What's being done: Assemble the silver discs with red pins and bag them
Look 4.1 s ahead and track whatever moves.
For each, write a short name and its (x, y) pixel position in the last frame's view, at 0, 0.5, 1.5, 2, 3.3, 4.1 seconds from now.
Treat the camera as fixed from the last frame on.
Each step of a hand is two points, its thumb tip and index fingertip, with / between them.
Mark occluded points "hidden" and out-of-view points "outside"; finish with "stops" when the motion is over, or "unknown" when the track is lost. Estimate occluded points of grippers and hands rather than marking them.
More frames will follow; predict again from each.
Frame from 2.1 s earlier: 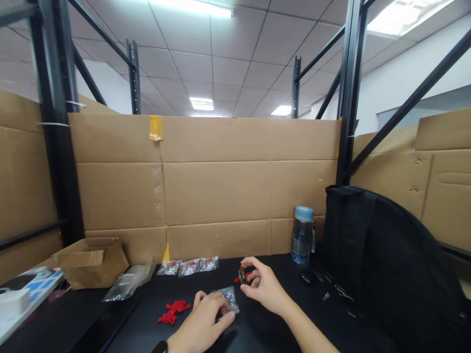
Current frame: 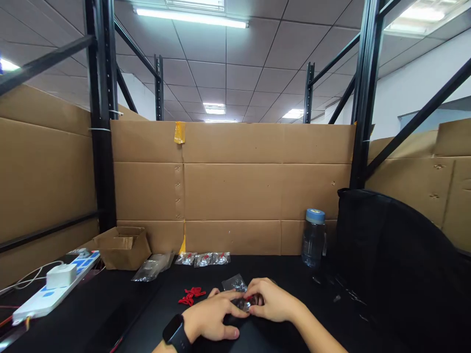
pair of silver discs with red pins: (245, 304) (240, 296) (237, 287) (237, 283) (236, 291) (235, 288)
small clear plastic bag: (236, 291) (235, 288) (237, 298) (236, 281) (236, 290) (235, 287)
left hand: (236, 345)/(252, 321) (234, 341)/(249, 318) (224, 304)/(232, 291) (224, 285)/(226, 288) (229, 299)/(230, 292) (227, 288)/(229, 291)
right hand: (252, 314)/(245, 305) (245, 309)/(244, 304) (250, 293)/(243, 286) (248, 285)/(247, 287) (246, 289)/(240, 291) (246, 282)/(241, 289)

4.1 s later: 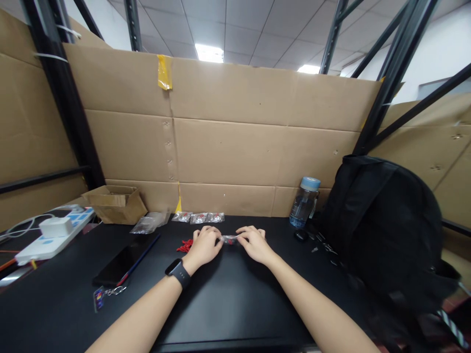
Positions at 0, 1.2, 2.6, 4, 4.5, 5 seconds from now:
pair of silver discs with red pins: (230, 240) hidden (182, 217) stops
small clear plastic bag: (230, 239) (194, 220) (182, 217) stops
silver disc: hidden (232, 234) (260, 239) (233, 235) stops
left hand: (222, 240)/(224, 243) (197, 223)/(198, 225) (182, 243)/(185, 243) (228, 235)/(229, 239) stops
right hand: (239, 236)/(235, 242) (236, 239)/(233, 233) (260, 247)/(254, 235) (231, 246)/(232, 227) stops

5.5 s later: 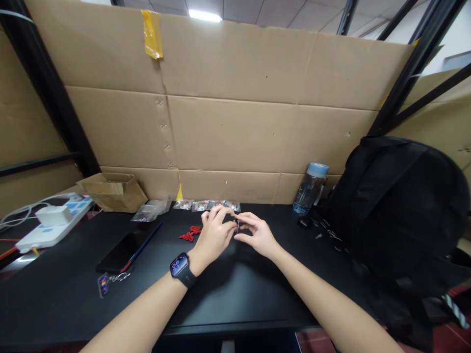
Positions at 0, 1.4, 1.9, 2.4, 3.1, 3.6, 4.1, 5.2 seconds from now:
silver disc: (238, 226) (237, 237) (242, 241) stops
red pin: (235, 226) (239, 236) stops
silver disc: hidden hidden (261, 226) (263, 226) (263, 227) (262, 227) (262, 225) (235, 224)
red pin: hidden hidden hidden hidden (183, 236) (214, 223) (221, 228) (232, 224)
left hand: (233, 226)/(237, 228) (241, 243)/(241, 239) unknown
right hand: (235, 239)/(234, 216) (244, 234)/(244, 237) (258, 232)/(253, 224) (265, 234)/(258, 226) (266, 234)/(259, 226) (263, 233)/(258, 220) (266, 232)/(259, 217) (236, 234)/(237, 217)

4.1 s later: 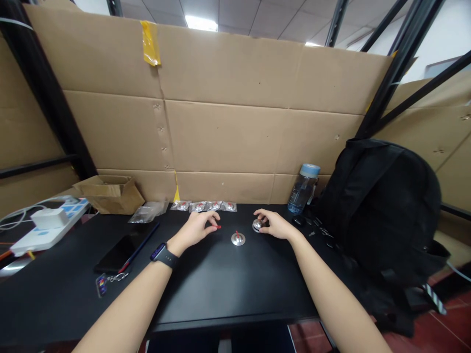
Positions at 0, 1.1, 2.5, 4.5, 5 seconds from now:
silver disc: (258, 225) (231, 223) (234, 229) (238, 239) (237, 240)
red pin: (218, 227) (228, 223) (232, 228) (239, 235) (239, 235)
left hand: (218, 228)/(219, 223) (228, 222)/(230, 222) (228, 221)/(233, 217) (158, 214)/(144, 211) (146, 205)/(143, 197)
right hand: (262, 231)/(255, 216) (232, 233)/(233, 216) (238, 229)/(237, 231) (241, 236)/(239, 239) (240, 236)/(237, 236)

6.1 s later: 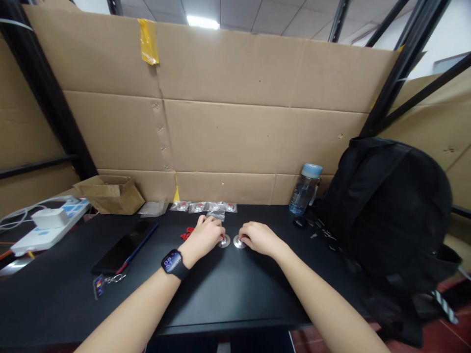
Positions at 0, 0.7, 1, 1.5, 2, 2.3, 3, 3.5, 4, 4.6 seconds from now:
silver disc: (224, 241) (226, 238) (230, 225) (232, 221) (233, 225) (234, 225) (242, 222) (253, 222) (254, 236) (242, 235)
red pin: (223, 237) (223, 233) (226, 224) (229, 221) (230, 224) (230, 225) (234, 222) hidden hidden hidden
silver disc: (238, 242) (239, 243) (235, 224) (234, 221) (235, 225) (238, 224) (241, 221) (249, 221) (253, 238) (242, 236)
red pin: (241, 237) (239, 228) (238, 223) (237, 221) (239, 222) (241, 222) (247, 221) (252, 220) hidden hidden
small clear plastic bag: (216, 216) hidden hidden hidden hidden (218, 217) (217, 222) (228, 232) (235, 233) (233, 236)
left hand: (224, 234)/(222, 240) (223, 231)/(224, 234) (225, 221)/(224, 225) (229, 219)/(229, 224) (230, 223)/(229, 224) (218, 227)/(220, 215) (217, 231)/(214, 227) (221, 252)/(230, 243) (230, 264)/(243, 249) (229, 268)/(243, 253)
right hand: (243, 238)/(241, 241) (242, 238)/(242, 240) (242, 221)/(239, 225) (238, 221)/(237, 222) (237, 225)/(234, 217) (240, 224)/(237, 215) (239, 222)/(239, 212) (246, 230)/(242, 218) (251, 248)/(249, 241) (244, 243)/(241, 232)

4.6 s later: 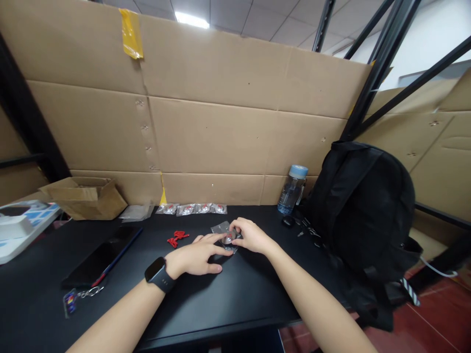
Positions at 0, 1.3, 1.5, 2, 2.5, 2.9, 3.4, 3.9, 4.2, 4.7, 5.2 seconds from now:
silver disc: (230, 237) (227, 231) (226, 227) (225, 232) (221, 233) (219, 235) (216, 231) hidden hidden hidden hidden
silver disc: (232, 237) (228, 231) (227, 227) (226, 232) (223, 233) (221, 234) (217, 231) hidden hidden hidden hidden
small clear plastic bag: (223, 237) (227, 234) (226, 225) (225, 231) (221, 232) (219, 234) (216, 231) (189, 207) (171, 206) (168, 208) (164, 209)
left hand: (218, 271)/(233, 254) (219, 235)/(219, 236) (218, 228)/(217, 232) (215, 234)/(214, 224) (210, 236)/(218, 226) (212, 238)/(217, 232) (214, 236)/(213, 233) (186, 210)/(184, 212) (170, 208)/(170, 212) (185, 227)/(186, 226) (189, 232)/(189, 236)
right hand: (234, 244)/(231, 233) (235, 234)/(235, 234) (234, 230)/(235, 230) (235, 233)/(236, 235) (232, 228)/(233, 219) (233, 232)/(222, 231) (225, 231)/(218, 229) (235, 221)/(233, 219) (236, 223)/(233, 224) (246, 233)/(240, 220) (249, 233)/(241, 224)

